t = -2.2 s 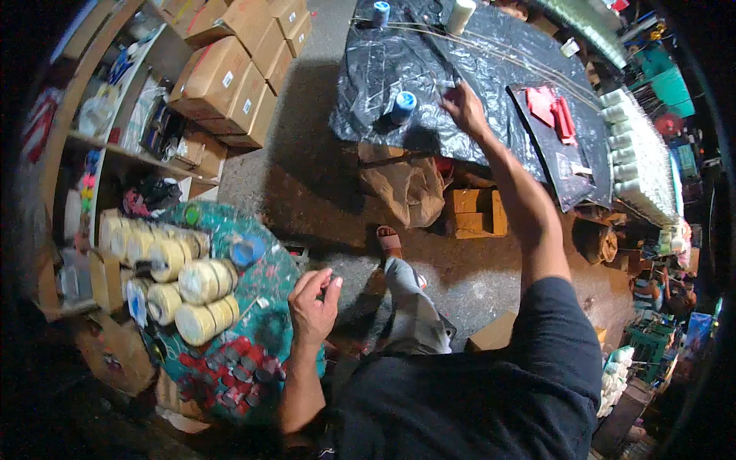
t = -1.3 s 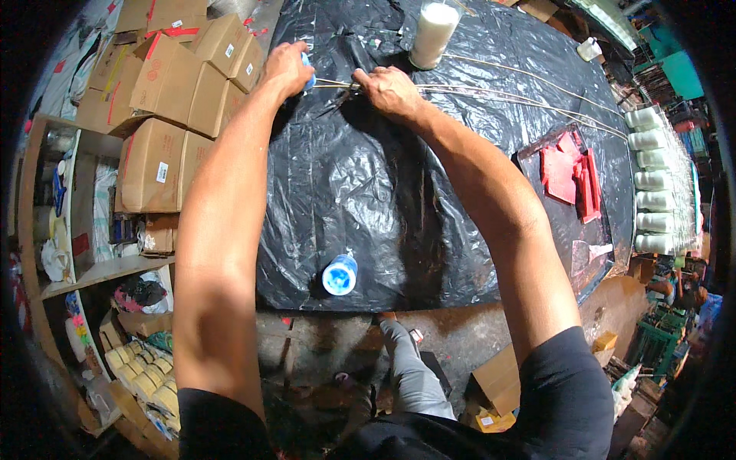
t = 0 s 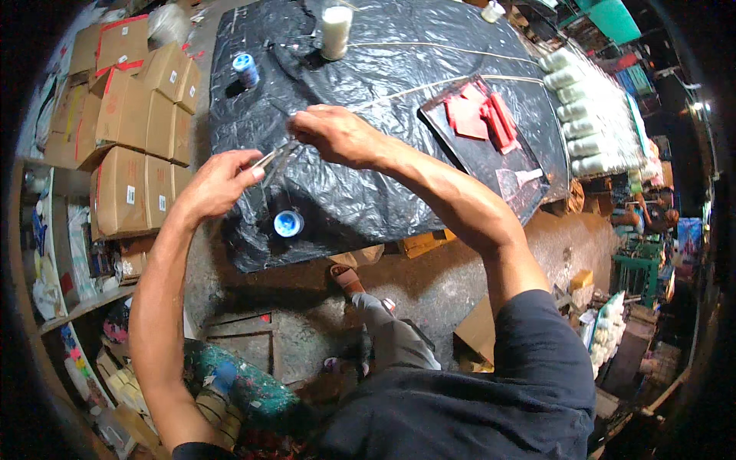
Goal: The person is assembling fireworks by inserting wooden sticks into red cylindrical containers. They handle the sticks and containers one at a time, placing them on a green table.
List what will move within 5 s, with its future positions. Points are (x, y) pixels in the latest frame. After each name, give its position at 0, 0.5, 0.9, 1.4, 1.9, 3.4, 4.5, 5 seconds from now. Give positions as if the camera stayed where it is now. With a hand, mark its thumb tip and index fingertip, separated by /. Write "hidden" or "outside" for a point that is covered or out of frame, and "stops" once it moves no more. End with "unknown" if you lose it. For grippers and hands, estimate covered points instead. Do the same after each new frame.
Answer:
metal scissors: (281, 162) (359, 131) hidden hidden hidden outside (281, 427) (340, 418)
long pale wick strand: (403, 93) (312, 115) (291, 346) (282, 438) (259, 458) (262, 458) (294, 436) (327, 437)
long pale wick strand: (403, 95) (311, 118) (287, 360) (277, 438) (253, 452) (238, 429) stops
left hand: (261, 165)/(255, 170) (101, 261)/(107, 260) outside outside outside outside outside outside
right hand: (305, 139)/(300, 131) (341, 131)/(345, 128) (398, 94)/(385, 97) (240, 335)/(244, 321) (198, 373)/(185, 347) outside (285, 433)/(286, 425) (336, 424)/(339, 416)

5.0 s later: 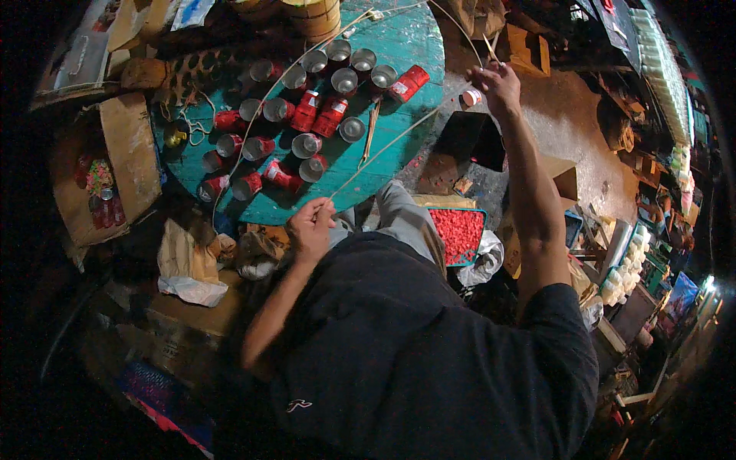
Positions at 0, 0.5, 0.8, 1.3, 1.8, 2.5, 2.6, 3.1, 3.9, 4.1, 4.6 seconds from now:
metal scissors: (492, 55) (488, 111) (472, 166) (467, 139) (484, 88) (403, 147) (399, 148) (396, 154) (375, 173) (371, 178) (366, 191)
long pale wick strand: (443, 106) (400, 152) (420, 209) (407, 180) (399, 118) (402, 109) (400, 110) (404, 105) (383, 130) (380, 131) (364, 206)
left hand: (328, 203)/(329, 202) (257, 218)/(255, 209) (320, 287)/(312, 249) (360, 218)/(363, 214) (385, 147)/(382, 148) (381, 150)/(380, 148) (380, 150)/(379, 148) (388, 138)/(386, 131) (370, 167)/(373, 155) (365, 172)/(368, 159) (360, 186)/(363, 174)
right hand: (478, 69)/(483, 65) (472, 120)/(476, 121) (444, 187)/(458, 178) (441, 151)/(458, 138) (466, 99)/(469, 102) (401, 161)/(402, 171) (396, 159)/(397, 169) (394, 162)/(395, 173) (371, 187)/(377, 197) (366, 191)/(372, 201) (362, 202)/(368, 214)

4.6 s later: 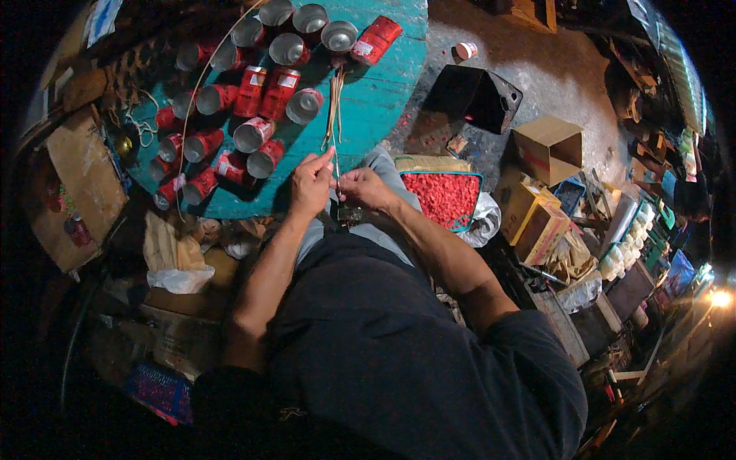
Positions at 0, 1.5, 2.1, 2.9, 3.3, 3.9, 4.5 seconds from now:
metal scissors: (337, 170) (395, 137) (375, 124) (359, 141) (347, 154) (339, 166) (424, 36)
long pale wick strand: (336, 190) (385, 78) (383, 63) (372, 83) (364, 102) (344, 192) (380, 93)
left hand: (330, 166)/(332, 151) (365, 113)/(362, 108) (367, 94)/(366, 90) (355, 125)/(356, 115) (344, 142)/(346, 133) (330, 162)/(329, 150) (369, 116)/(368, 111)
right hand: (333, 184)/(342, 197) (388, 151)/(393, 162) (371, 131)/(380, 147) (354, 152)/(368, 163) (343, 173)/(353, 186) (345, 178)/(348, 172) (417, 54)/(426, 48)

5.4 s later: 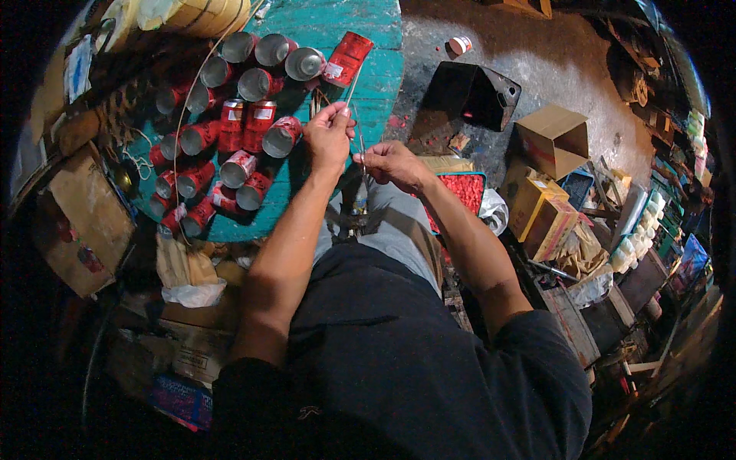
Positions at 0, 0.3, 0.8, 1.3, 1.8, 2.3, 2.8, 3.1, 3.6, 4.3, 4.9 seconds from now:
metal scissors: (361, 145) (353, 141) (350, 146) (344, 162) (396, 120) (344, 136) (377, 171) (391, 108) (374, 193) (337, 191) (335, 187)
long pale wick strand: (353, 87) (360, 81) (352, 95) (348, 182) (369, 166) (340, 180) (353, 193) (352, 162) (354, 137) (351, 134) (349, 131)
left hand: (347, 110)/(349, 105) (347, 117)/(347, 109) (345, 125)/(346, 117) (334, 150)/(336, 143) (357, 186)/(359, 178) (325, 215)/(326, 209) (340, 208)/(341, 202) (339, 187)/(336, 181) (336, 174)/(334, 169) (330, 176)/(331, 165) (329, 178)/(331, 164)
right hand: (356, 155)/(371, 170) (350, 152)/(365, 167) (346, 156)/(363, 170) (342, 170)/(353, 175) (379, 140)/(388, 121) (368, 123)/(356, 99) (366, 176)/(380, 163) (375, 132)/(391, 119) (368, 199)/(374, 208) (333, 208)/(343, 218) (332, 203)/(340, 215)

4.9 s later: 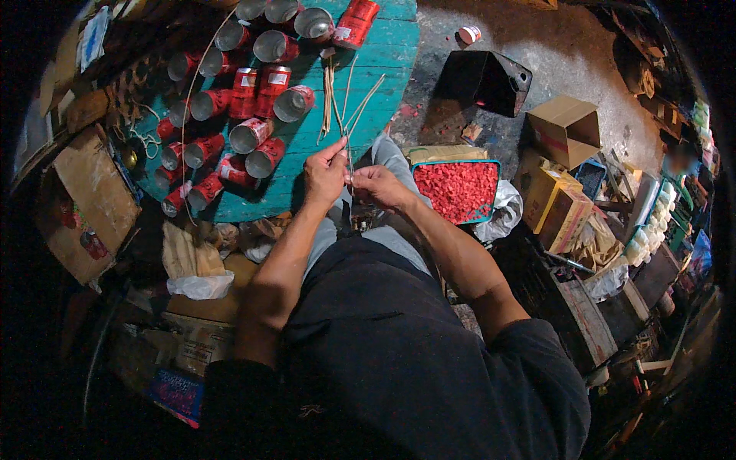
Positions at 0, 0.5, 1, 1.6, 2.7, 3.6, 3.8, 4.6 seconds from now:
metal scissors: (350, 162) (350, 165) (376, 143) (413, 71) (355, 160) (351, 162) (352, 159) (353, 106)
long pale wick strand: (365, 106) (351, 199) (350, 172) (366, 110) (367, 106) (367, 110) (369, 114) (328, 190)
left hand: (344, 153)/(345, 140) (344, 154)/(346, 141) (342, 170)/(338, 145) (349, 147)/(350, 143) (349, 144)/(351, 136) (347, 149)/(350, 139) (347, 148)/(350, 138) (328, 177)/(325, 162)
right hand: (346, 178)/(355, 191) (345, 179)/(353, 193) (359, 168)/(366, 154) (399, 82)/(407, 78) (349, 176)/(355, 189) (348, 178)/(356, 192) (347, 175)/(359, 189) (364, 123)/(373, 109)

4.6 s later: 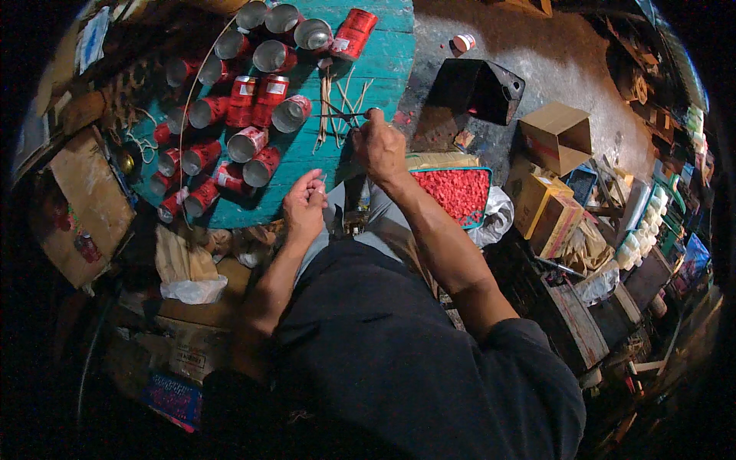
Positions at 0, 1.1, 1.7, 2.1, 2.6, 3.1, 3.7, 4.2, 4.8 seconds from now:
metal scissors: (348, 116) (377, 72) (397, 145) (361, 172) (355, 169) (353, 168) (350, 171) (351, 172) (336, 119)
long pale wick strand: (323, 198) (356, 136) (361, 123) (359, 117) (360, 115) (359, 116) (346, 195) (342, 207) (327, 170)
left hand: (323, 186)/(320, 170) (346, 165)/(344, 160) (351, 161)/(351, 155) (348, 163)/(349, 150) (345, 166)/(349, 148) (342, 168)/(347, 149) (340, 169)/(345, 151) (338, 170)/(343, 151) (327, 180)/(328, 172)
right hand: (359, 133)/(369, 119) (379, 94)/(391, 86) (385, 150)/(396, 159) (357, 193)/(363, 202) (350, 187)/(359, 197) (348, 182)/(355, 194) (344, 189)/(351, 197) (344, 187)/(351, 197) (337, 149)/(356, 124)

